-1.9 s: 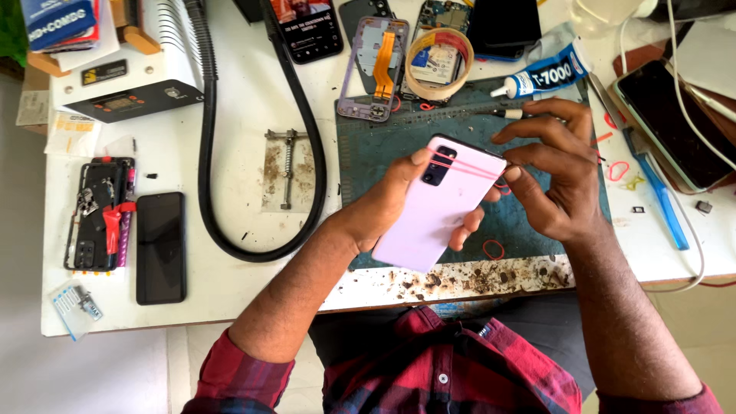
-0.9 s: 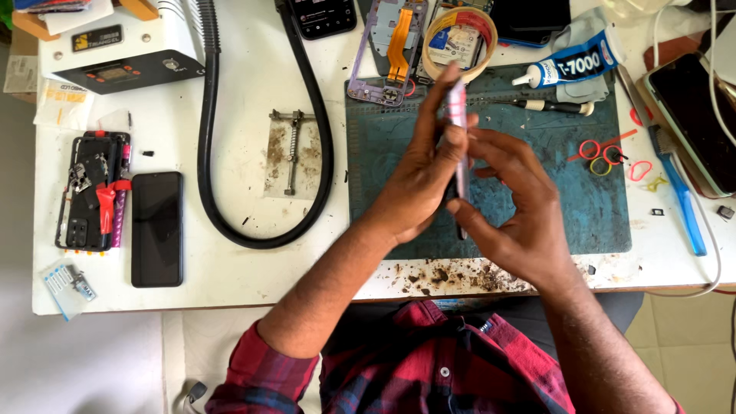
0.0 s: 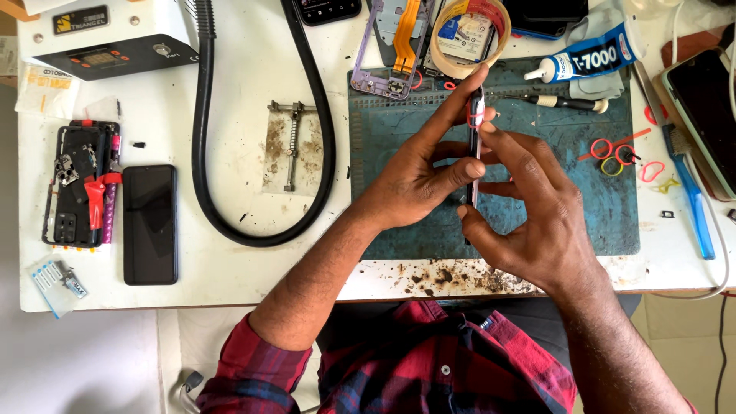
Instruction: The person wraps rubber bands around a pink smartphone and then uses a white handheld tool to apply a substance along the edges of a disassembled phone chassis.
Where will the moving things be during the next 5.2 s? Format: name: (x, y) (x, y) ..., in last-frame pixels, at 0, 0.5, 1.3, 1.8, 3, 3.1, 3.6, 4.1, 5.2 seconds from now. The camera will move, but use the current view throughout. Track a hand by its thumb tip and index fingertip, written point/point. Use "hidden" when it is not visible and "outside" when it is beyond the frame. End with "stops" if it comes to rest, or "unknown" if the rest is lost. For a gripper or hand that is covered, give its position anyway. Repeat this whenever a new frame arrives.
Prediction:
pink smartphone: (475, 161) (473, 146) (502, 130) (489, 142) (480, 145) stops
red rubber band: (475, 120) (460, 102) (509, 87) (484, 112) (459, 122) (459, 122) (452, 121) (452, 122) (451, 116)
left hand: (472, 175)/(469, 82) (465, 157)/(436, 66) (461, 105)/(476, 84) (464, 119)/(461, 70) (459, 129)/(464, 115) (458, 134)/(464, 114) (463, 135)/(461, 103) (476, 146)/(465, 105) (470, 136)/(463, 95)
right hand: (467, 207)/(484, 121) (498, 178)/(468, 164) (511, 161)/(509, 142) (496, 171)/(509, 148) (489, 163)/(509, 151) stops

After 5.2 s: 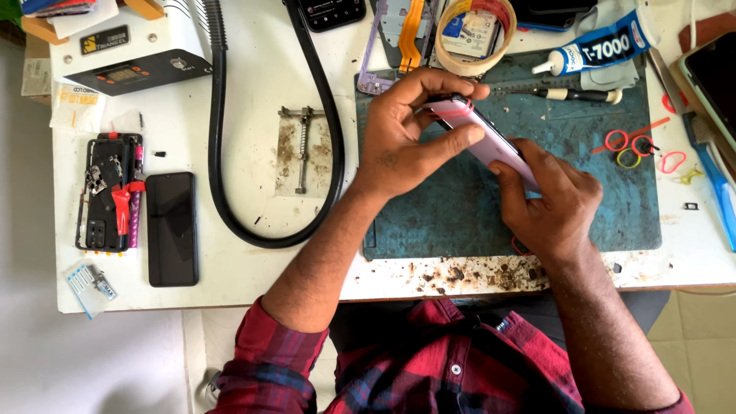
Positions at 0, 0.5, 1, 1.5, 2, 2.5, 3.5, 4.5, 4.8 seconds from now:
pink smartphone: (485, 140) (493, 130) (465, 123) (460, 121) (463, 124) (488, 147) (473, 116) (468, 183) (477, 169)
red rubber band: (455, 113) (471, 90) (471, 62) (467, 63) (474, 68) (511, 96) (475, 53) hidden hidden
twisted red rubber band: hidden hidden (535, 180) (535, 180) (530, 176) (521, 158) (557, 163) (505, 169) (501, 163)
red rubber band: (616, 140) (616, 140) (616, 140) (601, 144) (533, 176) (519, 158) (554, 163) (501, 170) (525, 144)
left hand: (474, 132)/(466, 92) (488, 132)/(474, 89) (468, 121)/(467, 103) (466, 119)/(461, 111) (469, 124)/(466, 109) (505, 186)/(510, 127) (481, 131)/(481, 117) (498, 197)/(503, 181) (498, 171)/(502, 186)
right hand: (497, 160)/(512, 144) (503, 160)/(524, 138) (635, 145)/(632, 131) (602, 152)/(611, 152) (560, 187)/(542, 184) (536, 163)/(537, 158) (495, 218)/(567, 111) (511, 180)/(507, 162) (505, 176)/(499, 152)

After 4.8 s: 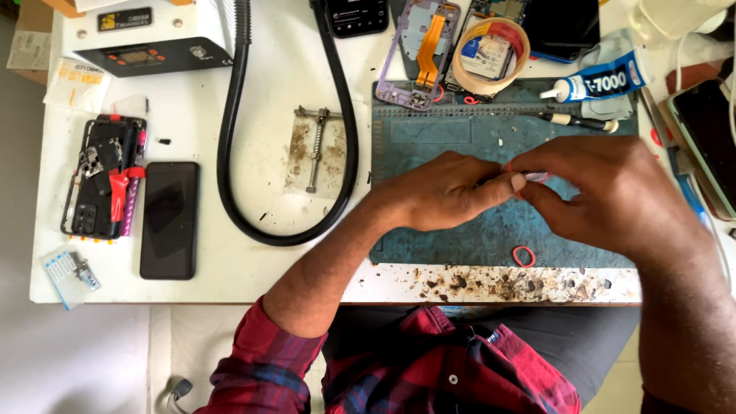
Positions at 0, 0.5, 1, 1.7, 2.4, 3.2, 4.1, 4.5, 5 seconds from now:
pink smartphone: (489, 182) (494, 153) (488, 151) (501, 192) (493, 189) (474, 165) (475, 164) (488, 170) (482, 159)
red rubber band: hidden hidden hidden (439, 250) (442, 244) (452, 219) (452, 216) (465, 220) (466, 215)
twisted red rubber band: (513, 178) (575, 124) (528, 139) (533, 149) (526, 149) (490, 115) (490, 117) (505, 124) (491, 113)
red rubber band: (538, 162) (576, 124) (529, 139) (534, 149) (528, 149) (491, 115) (491, 117) (506, 124) (492, 113)
red rubber band: (523, 256) (523, 256) (523, 256) (523, 256) (523, 256) (523, 256) (526, 263) (544, 216) (516, 200)
red rubber band: hidden hidden hidden hidden hidden (624, 181) (526, 264) (542, 216) (515, 201)
left hand: (516, 184)/(507, 201) (491, 106)/(534, 138) (538, 187)/(500, 108) (482, 112)/(555, 167) (482, 120)/(544, 172) (484, 154)/(486, 137) (485, 157)/(486, 139) (512, 206)/(523, 145) (495, 168)/(490, 166)
right hand: (519, 189)/(517, 166) outside/(678, 152) (589, 142)/(559, 139) (565, 162)/(577, 157) (602, 141)/(599, 113) (635, 186)/(642, 171) (548, 285)/(523, 269) (554, 229)/(557, 223) (529, 230)/(526, 221)

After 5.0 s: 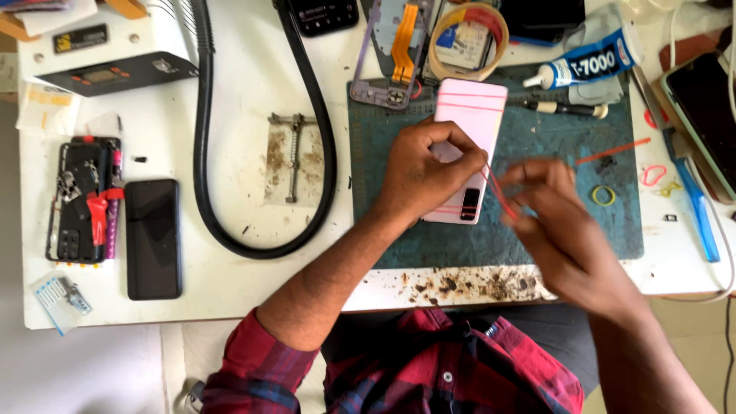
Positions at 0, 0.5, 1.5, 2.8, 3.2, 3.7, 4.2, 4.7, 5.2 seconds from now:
pink smartphone: (465, 151) (483, 186) (504, 205) (533, 224) (525, 195) (512, 182) stops
red rubber band: (453, 210) (452, 236) hidden hidden hidden hidden hidden hidden hidden
twisted red rubber band: (471, 101) (510, 138) hidden (586, 231) (579, 196) (563, 179) (560, 177) (551, 161) (563, 162)
red rubber band: (471, 101) (510, 138) hidden (586, 231) (579, 196) (563, 179) (560, 177) (551, 161) (563, 162)
red rubber band: (500, 193) (490, 222) (550, 195) (537, 200) (533, 181) (511, 182) (501, 183) (499, 186) (501, 180)
red rubber band: (500, 193) (492, 224) (553, 194) (534, 197) (534, 180) (517, 186) (508, 188) (506, 189) (508, 183)
left hand: (479, 159)/(474, 157) (506, 204)/(507, 124) (499, 257)/(509, 196) (522, 274)/(550, 174) (536, 228)/(520, 157) (492, 205)/(508, 140) (478, 181)/(498, 144) (478, 196)/(501, 136) (498, 157)/(495, 163)
right hand: (516, 223)/(512, 215) (470, 265)/(492, 178) (536, 209)/(544, 201) (691, 92)/(591, 142) (661, 131)/(622, 162) (528, 267)/(524, 236) (501, 246)/(507, 222) (545, 168)/(541, 150) (556, 181)/(565, 155)

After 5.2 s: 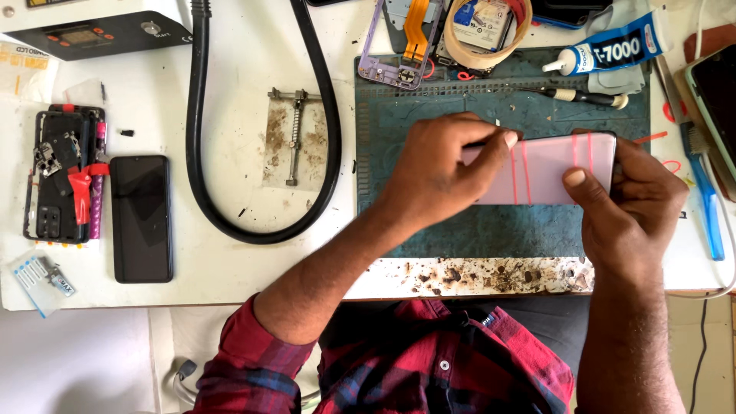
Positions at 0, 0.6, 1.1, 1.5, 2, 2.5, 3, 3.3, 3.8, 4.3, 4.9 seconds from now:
pink smartphone: (523, 170) (555, 166) (515, 118) (509, 117) (501, 117) (509, 125) (510, 122) (512, 123) (518, 134) (511, 135) (517, 148)
red rubber band: hidden (468, 186) (464, 77) (452, 71) (453, 75) (451, 68) (454, 68) (464, 63) (493, 83) (498, 87) (492, 108)
twisted red rubber band: (582, 153) (630, 139) (570, 177) (569, 174) (562, 177) (555, 179) (550, 176) (550, 183) hidden hidden (552, 205)
red rubber band: (582, 153) (630, 139) hidden hidden hidden hidden hidden hidden hidden hidden hidden
red rubber band: (520, 173) (561, 168) (531, 130) (525, 131) (525, 140) (523, 140) (526, 138) (525, 141) hidden hidden (536, 165)
red rubber band: (520, 173) (561, 168) (531, 130) (525, 131) hidden hidden hidden hidden hidden hidden (536, 165)
left hand: (514, 145)/(508, 151) (482, 119)/(496, 96) (514, 159)/(439, 20) (502, 137)/(457, 39) (503, 136)/(461, 45) (499, 136)/(453, 32) (505, 133)/(455, 32) (506, 139)/(461, 18) (519, 169)/(496, 32) (519, 178)/(494, 41) (517, 186)/(500, 59)
right hand: (571, 173)/(582, 145) (624, 160)/(649, 105) (589, 134)/(563, 131) (542, 176)/(568, 148) (544, 161)/(547, 153) (544, 192)/(576, 163) (553, 183)/(559, 162) (543, 192)/(552, 158) (516, 199)/(532, 138) (518, 200)/(530, 146) (571, 150)/(550, 125)

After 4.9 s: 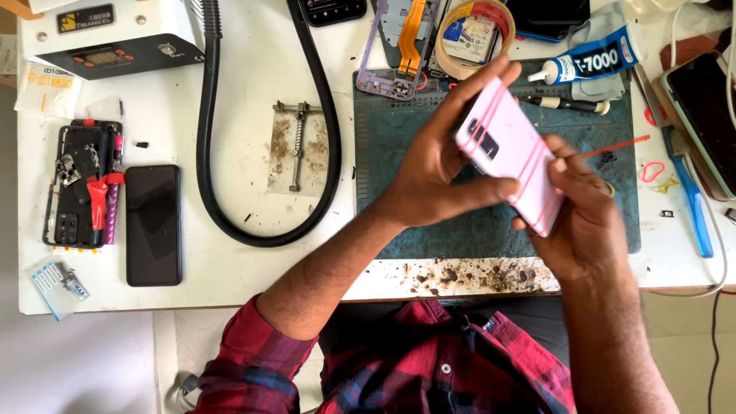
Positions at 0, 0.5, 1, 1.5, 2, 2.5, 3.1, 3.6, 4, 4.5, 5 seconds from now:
pink smartphone: (511, 155) (531, 159) (535, 159) (500, 130) (464, 125) (466, 132) (488, 157) (479, 139) (502, 181) (475, 192) (478, 200)
red rubber band: (485, 118) (460, 149) (464, 151) (455, 107) (466, 65) (478, 75) (505, 103) (494, 89) (535, 131) (527, 156) hidden
twisted red rubber band: (545, 207) (603, 168) (606, 165) (523, 180) (462, 191) (458, 193) (470, 212) (459, 199) (467, 230) (420, 228) (421, 216)
red rubber band: hidden hidden hidden hidden (462, 191) (458, 193) (470, 212) (459, 199) (467, 230) (420, 228) (421, 216)
red rubber band: (529, 170) (545, 162) (555, 158) (525, 153) (467, 143) (474, 151) (481, 157) (487, 162) (475, 180) (461, 202) (471, 203)
red rubber band: (529, 170) (545, 162) (555, 158) (506, 150) (467, 143) (474, 151) hidden hidden hidden (461, 202) (471, 203)
yellow rubber band: (607, 190) (607, 190) (607, 190) (607, 190) (607, 190) (614, 190) (523, 165) (503, 164) (517, 187) (554, 206) (528, 187)
pink rubber band: (652, 171) (652, 171) (652, 171) (652, 171) (652, 171) (612, 191) (522, 166) (504, 165) (516, 187) (553, 205) (527, 187)
left hand: (510, 188)/(489, 74) (505, 161)/(499, 140) (503, 171)/(496, 148) (496, 135)/(482, 85) (474, 114)/(449, 77) (484, 127)/(459, 80) (512, 178)/(510, 143) (490, 144)/(480, 142) (522, 187)/(513, 182) (495, 178)/(512, 98) (502, 178)/(530, 173)
right hand: (562, 156)/(542, 135) (568, 165)/(597, 149) (560, 160)/(590, 152) (553, 149)/(564, 136) (690, 171)/(699, 159) (628, 189)/(628, 181) (531, 161)/(539, 152) (514, 196)/(515, 187) (515, 188)/(533, 154) (517, 262)/(554, 157) (520, 204)/(524, 187)

